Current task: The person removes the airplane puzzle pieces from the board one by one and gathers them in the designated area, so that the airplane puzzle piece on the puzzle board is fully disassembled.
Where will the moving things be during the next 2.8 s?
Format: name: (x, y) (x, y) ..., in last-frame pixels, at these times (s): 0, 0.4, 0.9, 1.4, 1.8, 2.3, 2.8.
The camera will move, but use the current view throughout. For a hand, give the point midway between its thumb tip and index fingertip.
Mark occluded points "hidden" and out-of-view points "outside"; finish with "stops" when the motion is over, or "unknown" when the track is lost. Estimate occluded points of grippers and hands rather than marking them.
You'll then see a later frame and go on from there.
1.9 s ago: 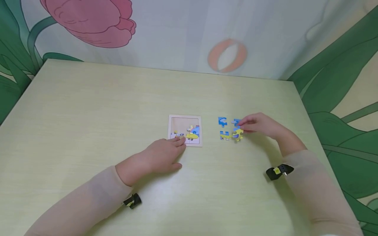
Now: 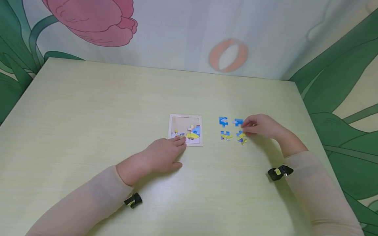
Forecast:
right hand: (239, 128) (230, 124) (194, 125) (191, 126) (193, 126) (197, 126) (203, 123)

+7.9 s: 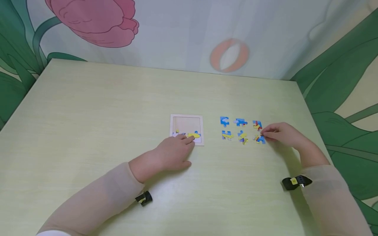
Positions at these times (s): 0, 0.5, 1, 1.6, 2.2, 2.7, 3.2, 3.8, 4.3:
left hand: (192, 150) (191, 150) (184, 156) (186, 158) (188, 160) stops
right hand: (256, 133) (248, 127) (197, 130) (178, 130) stops

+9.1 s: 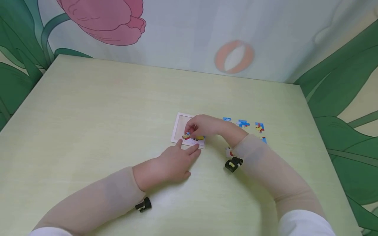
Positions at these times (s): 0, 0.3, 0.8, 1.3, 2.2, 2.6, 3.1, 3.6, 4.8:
white, red and yellow edge puzzle piece: (188, 138) (188, 136) (189, 136) (195, 136) (190, 133) (188, 128) (197, 130) (209, 133) (239, 143)
left hand: (195, 158) (194, 158) (195, 159) (193, 160) (195, 158) (195, 158) (189, 146) (188, 145) (188, 148)
right hand: (189, 134) (188, 133) (189, 133) (196, 134) (188, 129) (187, 124) (196, 125) (207, 128) (234, 136)

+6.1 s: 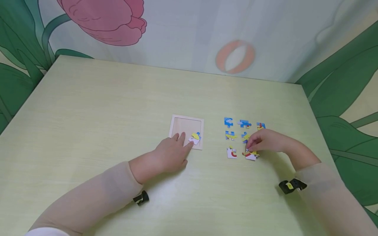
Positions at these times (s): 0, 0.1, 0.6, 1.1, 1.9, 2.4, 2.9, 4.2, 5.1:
white corner puzzle piece with yellow wing: (195, 138) (195, 138) (195, 138) (195, 138) (195, 138) (195, 138) (205, 135) (242, 144) (263, 153)
right hand: (243, 148) (243, 148) (243, 148) (243, 143) (202, 129) (198, 130) (207, 128) (238, 136) (256, 143)

